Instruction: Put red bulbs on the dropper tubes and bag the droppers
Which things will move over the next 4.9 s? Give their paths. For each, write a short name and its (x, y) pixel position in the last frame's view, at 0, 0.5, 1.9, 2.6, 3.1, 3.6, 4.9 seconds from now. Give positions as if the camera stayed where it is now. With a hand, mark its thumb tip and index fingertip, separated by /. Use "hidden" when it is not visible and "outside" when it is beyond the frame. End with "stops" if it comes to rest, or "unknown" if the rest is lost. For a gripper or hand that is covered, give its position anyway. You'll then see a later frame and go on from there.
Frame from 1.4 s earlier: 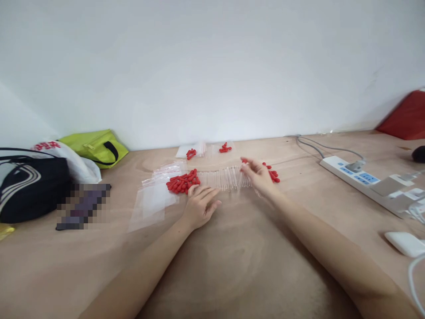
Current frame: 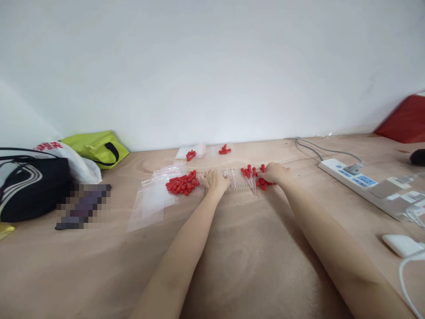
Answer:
red rubber bulb: (262, 174) (249, 166) (225, 197) (227, 202) (226, 193) (259, 159) hidden
clear dropper tube: (214, 178) (216, 180) (215, 198) (217, 202) (217, 197) (259, 176) hidden
left hand: (228, 176)/(223, 179) (217, 177)/(218, 177) (213, 200)/(217, 200) (214, 202)/(220, 203) (217, 199)/(219, 197) (216, 198)/(215, 189) (214, 194)/(210, 189)
right hand: (260, 175)/(266, 178) (248, 164)/(248, 167) (225, 200)/(219, 200) (224, 205)/(222, 204) (223, 198)/(220, 197) (255, 162)/(256, 156) (264, 160)/(266, 160)

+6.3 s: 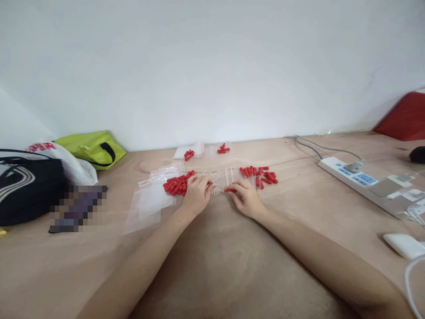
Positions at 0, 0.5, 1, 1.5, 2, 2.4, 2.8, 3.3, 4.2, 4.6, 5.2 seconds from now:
red rubber bulb: (230, 190) (230, 192) (229, 196) (228, 199) (228, 201) (229, 188) (247, 161) (257, 165) hidden hidden hidden
clear dropper tube: (211, 184) (216, 193) (218, 196) (219, 199) (218, 201) (219, 192) (238, 179) (257, 181) hidden hidden hidden
red rubber bulb: hidden hidden hidden hidden hidden hidden hidden hidden hidden (267, 168) (241, 167)
left hand: (214, 184)/(212, 186) (213, 195)/(216, 194) (214, 197)/(218, 198) (213, 199)/(219, 200) (213, 200)/(219, 203) (217, 196)/(220, 195) (219, 200)/(220, 187) (220, 202)/(219, 190) (220, 202)/(219, 190) (208, 184)/(204, 183) (208, 182)/(203, 181)
right hand: (232, 192)/(226, 190) (232, 195)/(227, 194) (228, 197)/(223, 196) (226, 202)/(225, 200) (224, 204)/(223, 202) (224, 194)/(222, 189) (243, 167)/(242, 155) (256, 169)/(256, 159) (266, 169)/(265, 170) (266, 168)/(265, 168) (243, 171)/(238, 168)

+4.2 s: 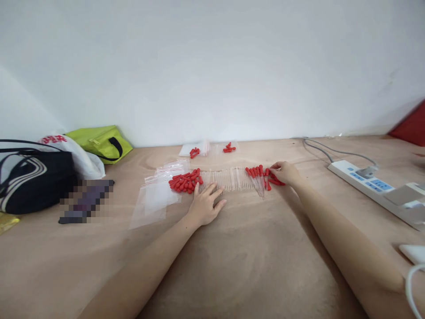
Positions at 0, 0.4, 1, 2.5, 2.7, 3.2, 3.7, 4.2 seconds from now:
red rubber bulb: hidden (274, 169) (248, 167) (234, 197) (233, 199) (233, 202) (231, 201) (271, 154)
clear dropper tube: hidden hidden (211, 179) (223, 197) (223, 198) (223, 201) (223, 200) (263, 173)
left hand: (225, 201)/(224, 189) (214, 182)/(209, 182) (213, 180)/(208, 179) (209, 197)/(223, 195) (207, 199)/(223, 197) (212, 201)/(226, 199) (214, 200)/(228, 198) (216, 195)/(216, 184)
right hand: (272, 170)/(271, 171) (273, 169)/(271, 169) (250, 171)/(244, 167) (232, 200)/(228, 198) (231, 203)/(227, 201) (230, 205)/(227, 204) (229, 204)/(225, 202) (266, 157)/(264, 150)

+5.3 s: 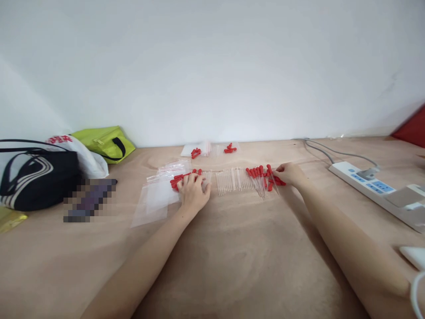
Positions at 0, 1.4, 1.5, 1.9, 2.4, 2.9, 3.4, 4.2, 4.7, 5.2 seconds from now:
red rubber bulb: (280, 169) (236, 199) (236, 197) (235, 198) (235, 199) (234, 202) (233, 203) (233, 199) (232, 203) (240, 184)
clear dropper tube: (201, 182) (219, 197) (220, 196) (223, 197) (224, 199) (224, 202) (224, 203) (223, 199) (224, 202) (226, 191)
left hand: (209, 186)/(205, 182) (209, 196)/(216, 197) (209, 196)/(216, 196) (209, 199)/(222, 196) (208, 200)/(225, 197) (221, 203)/(223, 202) (223, 203)/(222, 204) (221, 199)/(223, 199) (223, 201)/(224, 205) (225, 202)/(225, 191)
right hand: (273, 172)/(276, 175) (234, 201)/(232, 201) (236, 200)/(232, 200) (233, 202)/(228, 199) (233, 202)/(231, 201) (231, 205)/(231, 203) (230, 207)/(230, 204) (231, 201)/(229, 197) (228, 205)/(230, 204) (234, 188)/(237, 181)

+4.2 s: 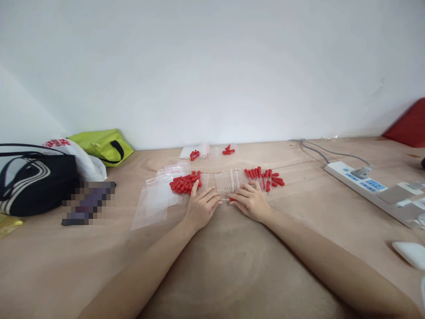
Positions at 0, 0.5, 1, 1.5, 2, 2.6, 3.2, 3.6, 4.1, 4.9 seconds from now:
red rubber bulb: (232, 200) (232, 203) (239, 185) (269, 162) hidden hidden hidden hidden hidden hidden
clear dropper tube: (223, 200) (223, 203) (225, 192) (269, 179) hidden hidden hidden hidden hidden hidden
red rubber bulb: hidden hidden hidden hidden hidden (279, 170) (246, 173) (231, 191) (232, 195) (231, 199)
clear dropper tube: hidden hidden hidden hidden hidden (210, 181) (212, 181) (214, 191) (219, 195) (222, 199)
left hand: (220, 200)/(223, 200) (222, 202)/(224, 206) (225, 203)/(225, 192) (221, 201)/(221, 194) (219, 199)/(217, 192) (215, 182)/(210, 184) (214, 181)/(211, 182) (211, 197)/(218, 197) (214, 197)/(219, 198) (214, 200)/(222, 201)
right hand: (231, 202)/(228, 198) (228, 206)/(229, 205) (234, 189)/(237, 182) (265, 164)/(270, 157) (276, 171)/(273, 168) (279, 175)/(275, 174) (248, 175)/(243, 174) (233, 196)/(228, 191) (232, 198)/(228, 195) (229, 202)/(225, 200)

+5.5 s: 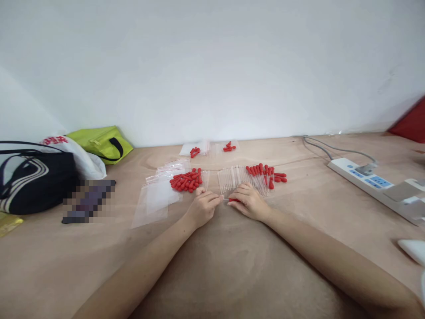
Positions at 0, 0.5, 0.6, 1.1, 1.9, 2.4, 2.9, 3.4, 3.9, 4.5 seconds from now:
red rubber bulb: (233, 200) (231, 195) (234, 194) (235, 198) (271, 157) (271, 165) hidden hidden hidden hidden
clear dropper tube: (224, 200) (223, 196) (224, 194) (224, 198) (272, 175) (272, 180) hidden hidden hidden hidden
red rubber bulb: hidden hidden hidden hidden hidden hidden (278, 170) (266, 158) (231, 188) (231, 189)
clear dropper tube: hidden hidden hidden hidden hidden hidden hidden (214, 175) (214, 173) (217, 190)
left hand: (217, 201)/(224, 201) (221, 197)/(225, 197) (220, 195)/(221, 194) (220, 198)/(221, 201) (219, 195)/(220, 186) (218, 195)/(218, 189) (209, 184)/(204, 182) (212, 180)/(210, 179) (211, 177)/(210, 177) (215, 191)/(216, 192)
right hand: (229, 204)/(228, 202) (229, 199)/(228, 197) (230, 197)/(230, 195) (230, 200)/(231, 200) (267, 154)/(268, 150) (271, 162)/(271, 162) (278, 176)/(277, 177) (266, 161)/(266, 163) (232, 191)/(228, 188) (232, 191)/(229, 191)

